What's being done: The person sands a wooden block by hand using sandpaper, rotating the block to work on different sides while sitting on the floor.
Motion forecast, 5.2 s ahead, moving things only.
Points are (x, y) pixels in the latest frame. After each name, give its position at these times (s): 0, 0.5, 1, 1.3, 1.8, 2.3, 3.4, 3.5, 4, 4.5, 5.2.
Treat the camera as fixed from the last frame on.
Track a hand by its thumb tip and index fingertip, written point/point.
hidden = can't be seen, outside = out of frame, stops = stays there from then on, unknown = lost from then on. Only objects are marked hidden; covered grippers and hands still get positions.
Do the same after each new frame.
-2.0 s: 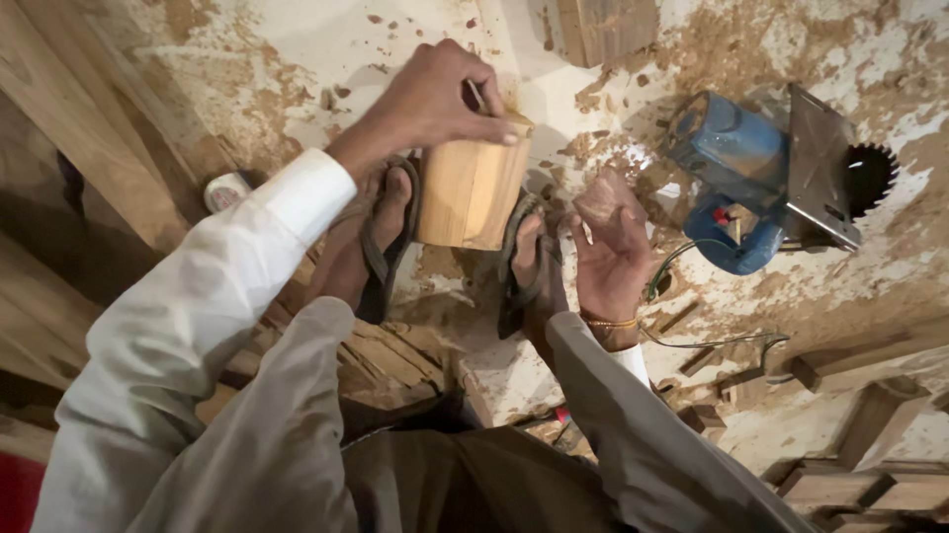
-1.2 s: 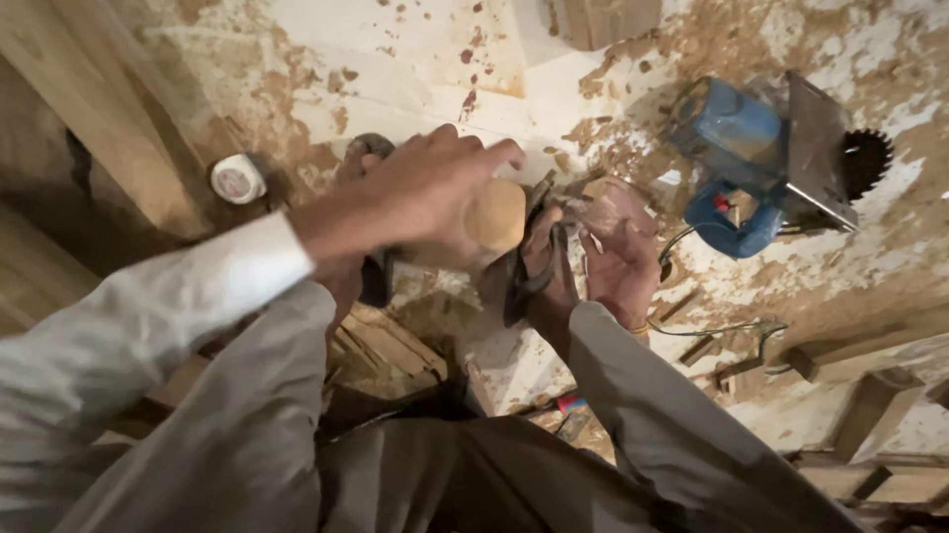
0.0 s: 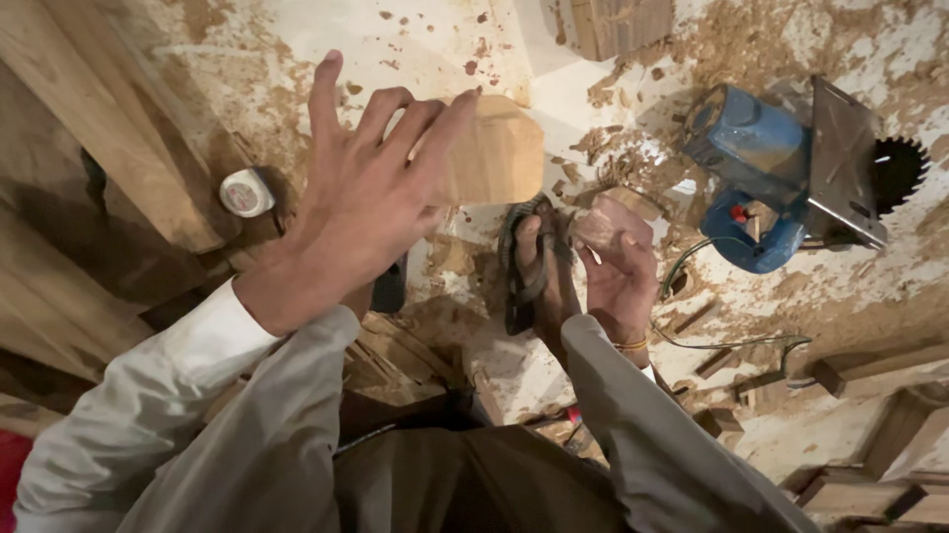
wooden block: (486, 152) (492, 165) (476, 155) (501, 165) (472, 126) (455, 116) (445, 122) (445, 118) (431, 173) (436, 145) (432, 150)
piece of sandpaper: (609, 227) (587, 231) (595, 225) (596, 227) (596, 232) (585, 230) (462, 153) (453, 160) (433, 36) (441, 115) (448, 101)
left hand: (439, 209)/(457, 99) (515, 214)/(525, 100) (443, 202)/(451, 88) (493, 206)/(498, 110) (450, 170)/(497, 54) (486, 64)/(504, 22) (403, 67)/(421, 67) (403, 69)/(418, 67) (394, 64)/(409, 68) (400, 61)/(413, 59) (398, 60)/(411, 58)
right hand: (627, 245)/(617, 221) (619, 245)/(597, 218) (621, 235)/(602, 210) (597, 237)/(583, 210) (600, 248)/(592, 220) (608, 240)/(594, 208) (453, 210)/(455, 150) (450, 207)/(449, 149) (437, 114)/(434, 58) (444, 167)/(439, 111) (451, 149)/(447, 92)

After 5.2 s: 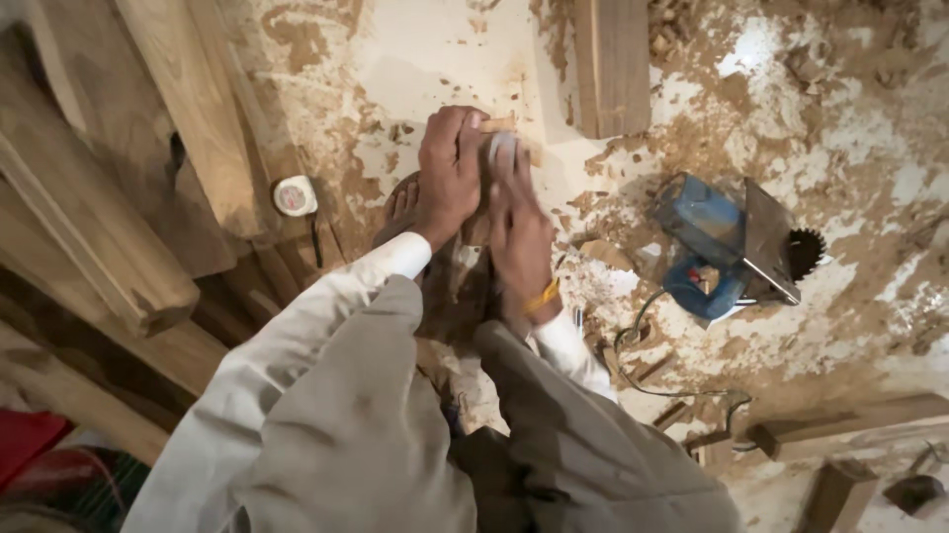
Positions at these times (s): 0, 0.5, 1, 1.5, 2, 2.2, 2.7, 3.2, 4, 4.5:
wooden block: (482, 185) (481, 202) (486, 186) (484, 186) (484, 201) stops
piece of sandpaper: (501, 151) (505, 144) (498, 98) (504, 110) (512, 120) (513, 148) (502, 178) (506, 152) (502, 168) (507, 131)
left hand: (472, 119)/(476, 120) (475, 121)/(482, 121) (476, 130)/(476, 117) (502, 257)/(458, 128) (479, 270)/(475, 127) (483, 268)/(478, 140) (482, 265)/(479, 136) (482, 266)/(484, 135) (486, 262)/(484, 133) (484, 265)/(477, 139)
right hand: (500, 185)/(500, 146) (499, 187)/(499, 141) (490, 158)/(505, 97) (509, 134)/(499, 88) (499, 179)/(512, 125) (498, 177)/(512, 124) (491, 217)/(489, 163) (499, 187)/(500, 133) (493, 193)/(498, 144) (500, 176)/(506, 126)

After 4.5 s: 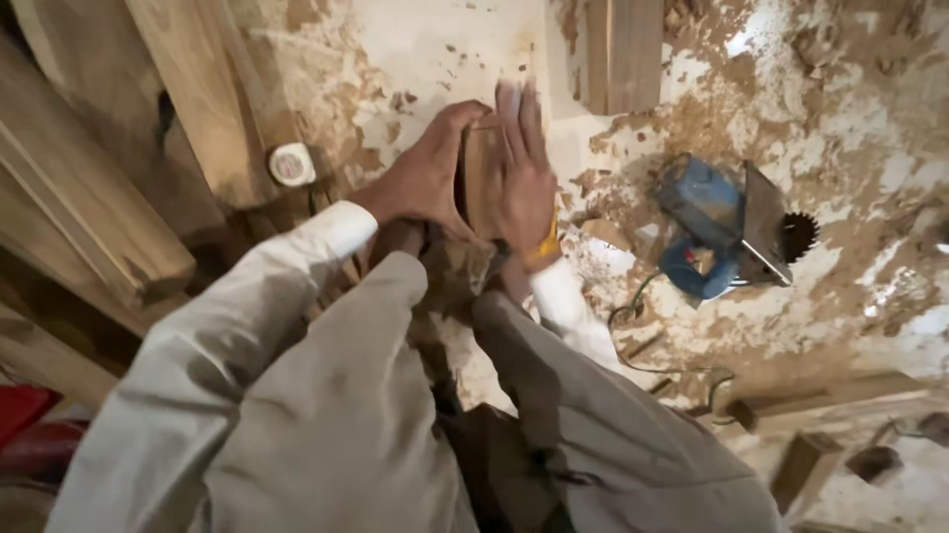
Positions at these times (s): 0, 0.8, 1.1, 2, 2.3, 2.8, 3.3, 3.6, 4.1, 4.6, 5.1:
wooden block: (483, 178) (484, 178) (490, 193) (487, 183) (482, 183) (482, 181) (481, 176) (497, 178) (481, 174) (490, 202) (479, 213)
piece of sandpaper: (509, 104) (509, 117) (520, 114) (516, 96) (506, 102) (508, 79) (508, 107) (600, 74) (513, 109) hidden hidden
left hand: (481, 242)/(478, 112) (483, 243)/(483, 113) (481, 255)/(485, 125) (479, 242)/(483, 113) (479, 241)/(485, 115) (477, 244)/(473, 109) (477, 231)/(491, 100) (478, 242)/(484, 106) (453, 118)/(478, 122) (474, 122)/(489, 122) (478, 124)/(490, 121)
right hand: (500, 150)/(508, 98) (503, 155)/(504, 102) (512, 152)/(518, 94) (513, 153)/(514, 85) (501, 161)/(505, 99) (496, 131)/(498, 65) (482, 138)/(497, 82) (603, 78)/(606, 39) (474, 156)/(512, 88) (497, 95)/(509, 45) (483, 140)/(495, 75)

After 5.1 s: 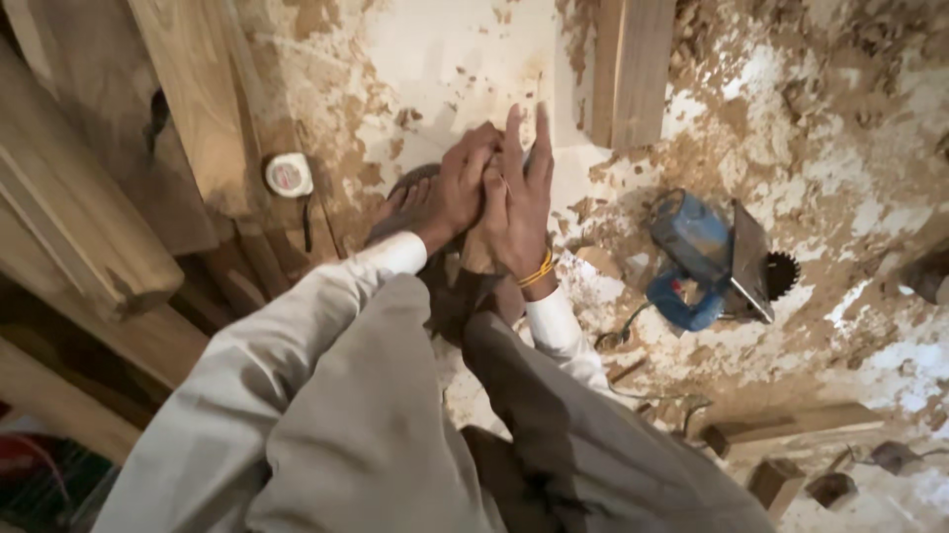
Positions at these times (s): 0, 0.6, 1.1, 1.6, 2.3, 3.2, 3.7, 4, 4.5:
wooden block: (479, 237) (478, 244) (491, 226) (479, 234) (476, 237) (494, 240) (507, 239) (500, 241) (490, 243)
piece of sandpaper: hidden hidden hidden hidden hidden (581, 248) (568, 222) (531, 237) (536, 206)
left hand: (485, 151)/(496, 148) (491, 159)/(502, 157) (490, 161)/(498, 151) (488, 147)/(499, 136) (481, 144)/(497, 136) (523, 228)/(507, 183) (518, 260)/(526, 180) (486, 282)/(529, 179) (490, 264)/(527, 188)
right hand: (495, 167)/(514, 107) (493, 180)/(516, 124) (515, 133)/(532, 81) (491, 175)/(506, 123) (494, 183)/(506, 133) (636, 250)/(607, 199) (555, 229)/(575, 191) (504, 251)/(544, 210) (536, 216)/(557, 175)

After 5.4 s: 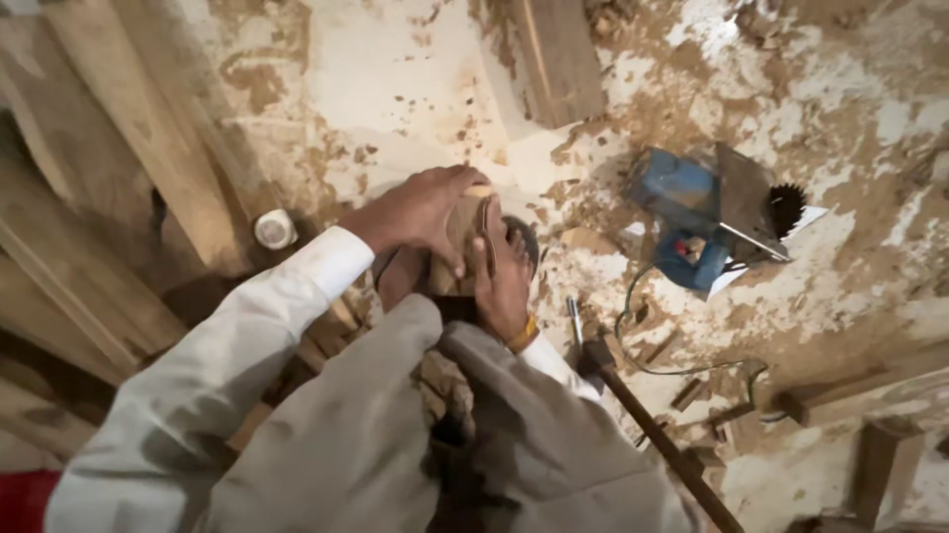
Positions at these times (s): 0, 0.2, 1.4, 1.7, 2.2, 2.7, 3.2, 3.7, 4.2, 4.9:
piece of sandpaper: (486, 225) (484, 223) (484, 208) (476, 209) (490, 218) (487, 225) (491, 170) (538, 268) (460, 240) (460, 221)
left hand: (458, 271)/(484, 182) (459, 268)/(483, 179) (455, 260)/(475, 171) (454, 263)/(476, 179) (459, 263)/(484, 170) (458, 270)/(486, 180) (459, 272)/(476, 185) (477, 173)/(463, 188) (418, 170)/(451, 178) (420, 166)/(461, 179)
right hand: (476, 231)/(496, 185) (473, 231)/(496, 189) (483, 228)/(490, 184) (482, 230)/(489, 179) (474, 224)/(488, 187) (471, 236)/(491, 198) (493, 181)/(492, 171) (552, 272)/(549, 247) (457, 259)/(456, 220) (453, 239)/(459, 198)

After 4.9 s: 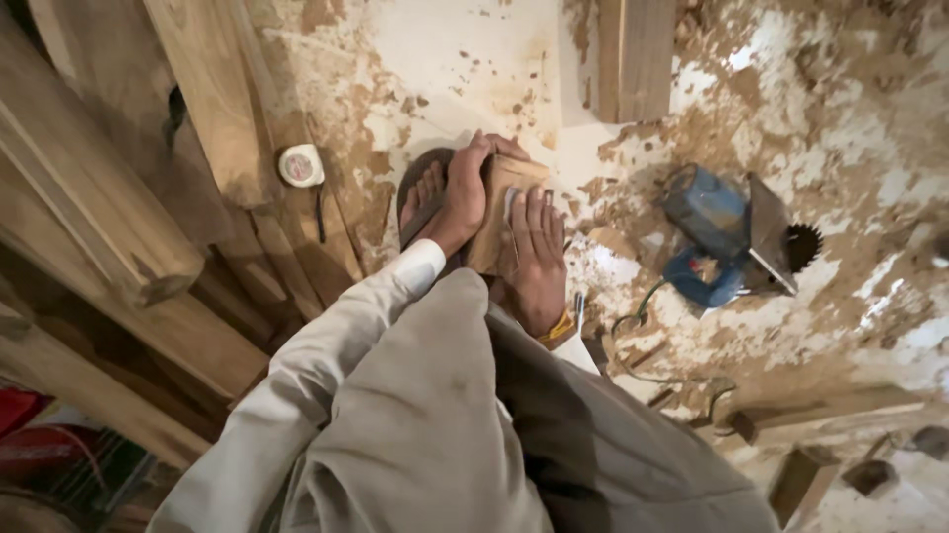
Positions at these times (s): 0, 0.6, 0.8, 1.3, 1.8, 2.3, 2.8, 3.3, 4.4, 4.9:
wooden block: (501, 212) (494, 219) (488, 225) (487, 233) (488, 241) (490, 244) (488, 239) hidden (512, 255) (513, 237)
piece of sandpaper: (517, 206) (512, 208) (516, 169) (492, 186) (492, 187) (498, 158) (493, 183) hidden (545, 199) (544, 228)
left hand: (480, 139)/(515, 161) (485, 148)/(511, 157) (489, 166)/(504, 161) (476, 142)/(500, 154) (475, 137)/(500, 142) (479, 160)/(482, 137) (466, 137)/(494, 139) (424, 169)/(441, 161) (499, 156)/(508, 142) (492, 157)/(512, 161)
right hand: (505, 223)/(522, 183) (499, 232)/(514, 187) (505, 209)/(519, 166) (496, 227)/(499, 171) (497, 230)/(491, 183) (496, 204)/(491, 163) (497, 218)/(484, 173) (311, 287)/(292, 258) (555, 245)/(553, 192) (544, 245)/(544, 204)

